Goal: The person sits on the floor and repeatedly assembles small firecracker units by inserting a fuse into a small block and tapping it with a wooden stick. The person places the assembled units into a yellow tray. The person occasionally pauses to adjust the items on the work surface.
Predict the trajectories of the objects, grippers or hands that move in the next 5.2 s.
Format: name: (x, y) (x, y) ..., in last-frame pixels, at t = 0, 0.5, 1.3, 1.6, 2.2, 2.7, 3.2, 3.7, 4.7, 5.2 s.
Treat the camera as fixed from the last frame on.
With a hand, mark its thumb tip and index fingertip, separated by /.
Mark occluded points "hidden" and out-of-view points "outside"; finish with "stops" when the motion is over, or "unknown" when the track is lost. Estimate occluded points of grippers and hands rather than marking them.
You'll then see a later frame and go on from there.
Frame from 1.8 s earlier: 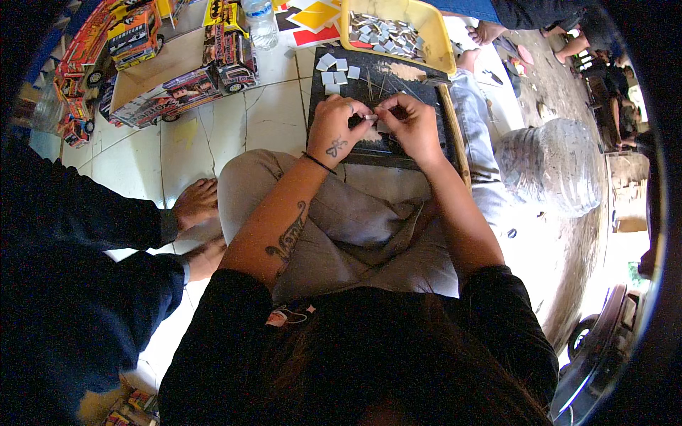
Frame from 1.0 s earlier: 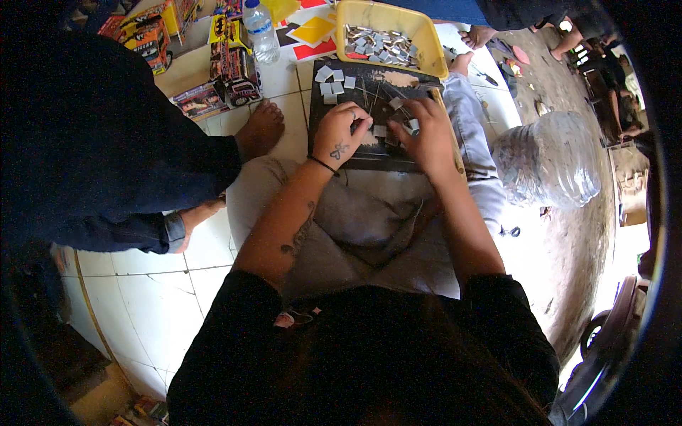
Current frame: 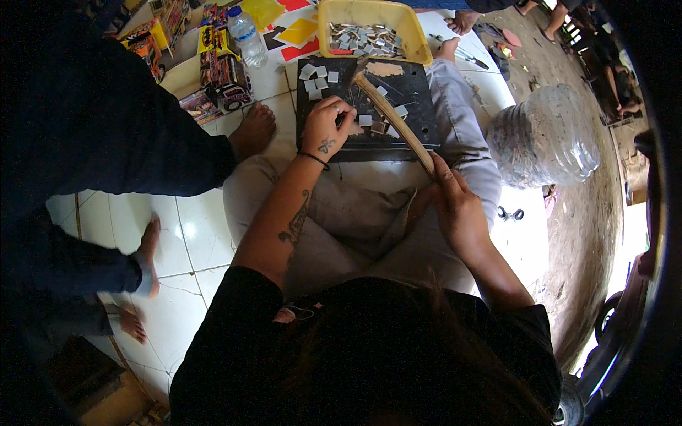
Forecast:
wooden-handled hammer: (401, 126) (412, 122) (400, 127) (410, 125) (430, 112) (432, 132) (432, 132) (432, 132) (432, 132) (417, 116)
small grey square block: (351, 114) (351, 110) hidden hidden hidden hidden hidden (384, 180) (374, 152) (347, 105)
left hand: (352, 111)/(348, 110) (353, 112)/(351, 112) (355, 111)/(351, 113) (354, 113)/(351, 111) (352, 112)/(352, 111) (378, 187)/(372, 185) (397, 183)/(392, 188) (379, 184)/(376, 188) (370, 157)/(372, 149) (347, 103)/(342, 100)
right hand: (438, 191)/(437, 150) (442, 183)/(441, 147) (440, 196)/(434, 154) (442, 195)/(439, 153) (453, 179)/(454, 144) (402, 167)/(402, 155) (401, 175)/(400, 172) (391, 176)/(390, 178) (392, 145)/(395, 147) (437, 165)/(439, 140)

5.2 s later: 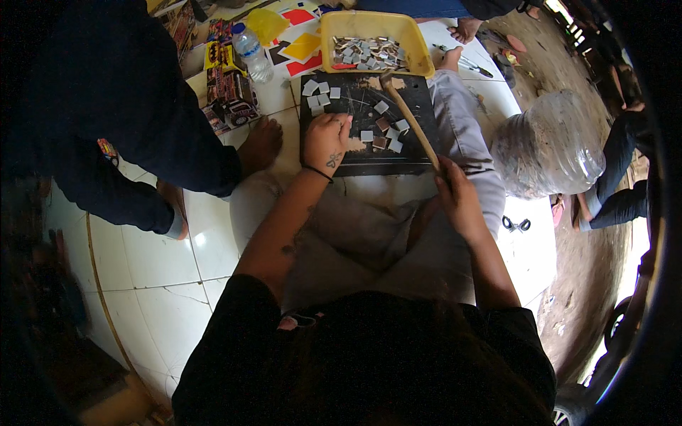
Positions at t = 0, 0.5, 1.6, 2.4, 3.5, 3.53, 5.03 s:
wooden-handled hammer: (418, 130) (401, 136) (431, 121) hidden (430, 131) (430, 131) (414, 149)
small grey square block: hidden hidden hidden (342, 123) (354, 134) stops
thin wire-like fuse: hidden hidden hidden (395, 89) (358, 130) (358, 130) (358, 122)
left hand: (350, 119)/(345, 115) (350, 120)/(346, 117) (341, 65)/(331, 55) (344, 126)/(336, 121) (353, 142)/(351, 135) (353, 141)/(351, 134) (356, 129)/(353, 128)
right hand: (439, 179)/(441, 154) (433, 194)/(431, 165) (419, 145)/(419, 119) (387, 100)/(389, 98) (361, 128)/(362, 125) (361, 129)/(362, 125) (442, 213)/(441, 179)

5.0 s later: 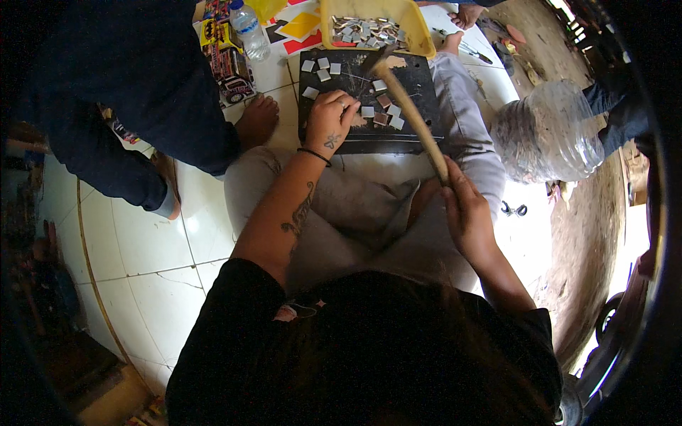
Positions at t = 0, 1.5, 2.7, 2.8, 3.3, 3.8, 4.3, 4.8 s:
wooden-handled hammer: (418, 125) (424, 122) (435, 117) (437, 115) (427, 127) stops
small grey square block: (355, 106) (348, 101) (347, 78) (347, 77) hidden hidden hidden (300, 143)
thin wire-like fuse: (358, 98) hidden (349, 86) hidden hidden hidden hidden hidden
left hand: (356, 105)/(353, 104) (346, 107)/(347, 102) (340, 100)/(334, 93) (346, 79)/(340, 71) (288, 156)/(291, 147) (269, 159)/(268, 156) (283, 160)/(277, 160) (300, 147)/(297, 141)
right hand: (445, 191)/(445, 156) (445, 179)/(445, 152) (446, 165)/(447, 135) (445, 158)/(447, 129) (423, 160)/(434, 125) (474, 143)/(489, 121) (459, 144)/(470, 122) (385, 85)/(386, 76)

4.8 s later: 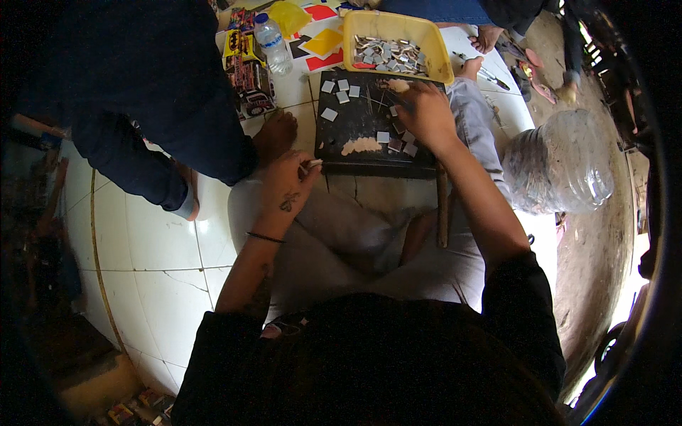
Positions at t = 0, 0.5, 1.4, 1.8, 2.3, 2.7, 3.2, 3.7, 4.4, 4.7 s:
wooden-handled hammer: (442, 170) (442, 170) (442, 170) (442, 170) (442, 170) (446, 139) (421, 162) (426, 157) (448, 137) (443, 121)
small grey square block: (315, 163) (359, 120) (372, 133) (372, 133) (374, 130) (373, 131) (372, 131) (372, 132) (370, 134) (374, 60)
left hand: (315, 167)/(312, 160) (362, 125)/(357, 114) (372, 140)/(369, 134) (371, 140)/(368, 133) (375, 130)/(372, 126) (376, 128)/(370, 127) (373, 128)/(368, 127) (373, 128)/(369, 126) (371, 131)/(367, 126) (372, 62)/(371, 65)
right hand: (402, 111)/(403, 102) (384, 91)/(389, 89) (383, 126)/(386, 124) (380, 128)/(383, 123) (402, 137)/(411, 115) (450, 184)/(457, 158) (447, 231)/(449, 193) (447, 228)/(451, 191) (458, 176)/(459, 147) (426, 146)/(426, 120)

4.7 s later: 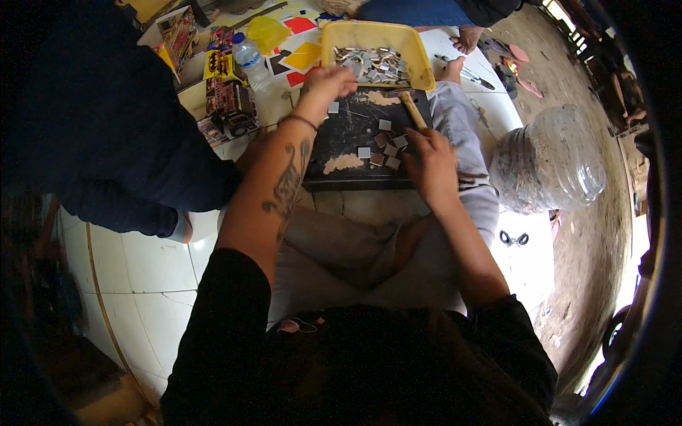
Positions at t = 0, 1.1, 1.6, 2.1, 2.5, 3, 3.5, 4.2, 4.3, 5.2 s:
wooden-handled hammer: (424, 132) (426, 141) (426, 141) (426, 141) (430, 140) (401, 167) (411, 165) (413, 166) (427, 153) (430, 159)
small grey square block: (334, 108) (349, 148) (349, 149) (347, 144) (351, 147) (350, 148) (348, 147) (350, 148) (349, 150) (379, 215)
left hand: (351, 75)/(350, 78) (349, 154)/(345, 147) (350, 155)/(347, 149) (353, 151)/(349, 143) (353, 145)/(350, 144) (351, 144)/(348, 143) (351, 143)/(348, 141) (350, 141)/(348, 139) (346, 140)/(346, 140) (371, 212)/(378, 222)
right hand: (409, 157)/(408, 131) (367, 135)/(366, 131) (359, 140)/(359, 137) (354, 142)/(355, 136) (438, 178)/(446, 145) (435, 233)/(437, 201) (444, 235)/(444, 203) (442, 230)/(443, 198) (450, 220)/(454, 189) (377, 204)/(374, 202)

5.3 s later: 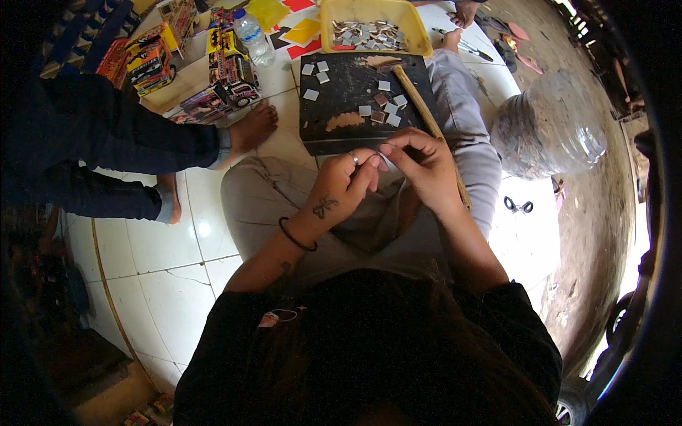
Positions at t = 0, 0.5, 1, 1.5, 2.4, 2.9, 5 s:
wooden-handled hammer: (433, 126) (433, 126) (433, 126) (433, 126) (413, 112) (403, 116) (438, 102)
small grey square block: (386, 161) (385, 158) (359, 131) (348, 107) (349, 106) (349, 107) hidden
small grey square block: (310, 95) (310, 95) (310, 95) (310, 95) (310, 95) (310, 95) (325, 100)
left hand: (374, 161)/(380, 170) (376, 165)/(380, 178) (363, 135)/(364, 123) (351, 110)/(345, 109) (349, 103)/(347, 103) (350, 103)/(347, 102) (335, 109)/(324, 104)
right hand: (385, 151)/(381, 149) (390, 150)/(383, 157) (376, 109)/(378, 108) (355, 94)/(358, 95) (435, 159)/(434, 135) (437, 174)/(429, 144) (362, 84)/(367, 80)

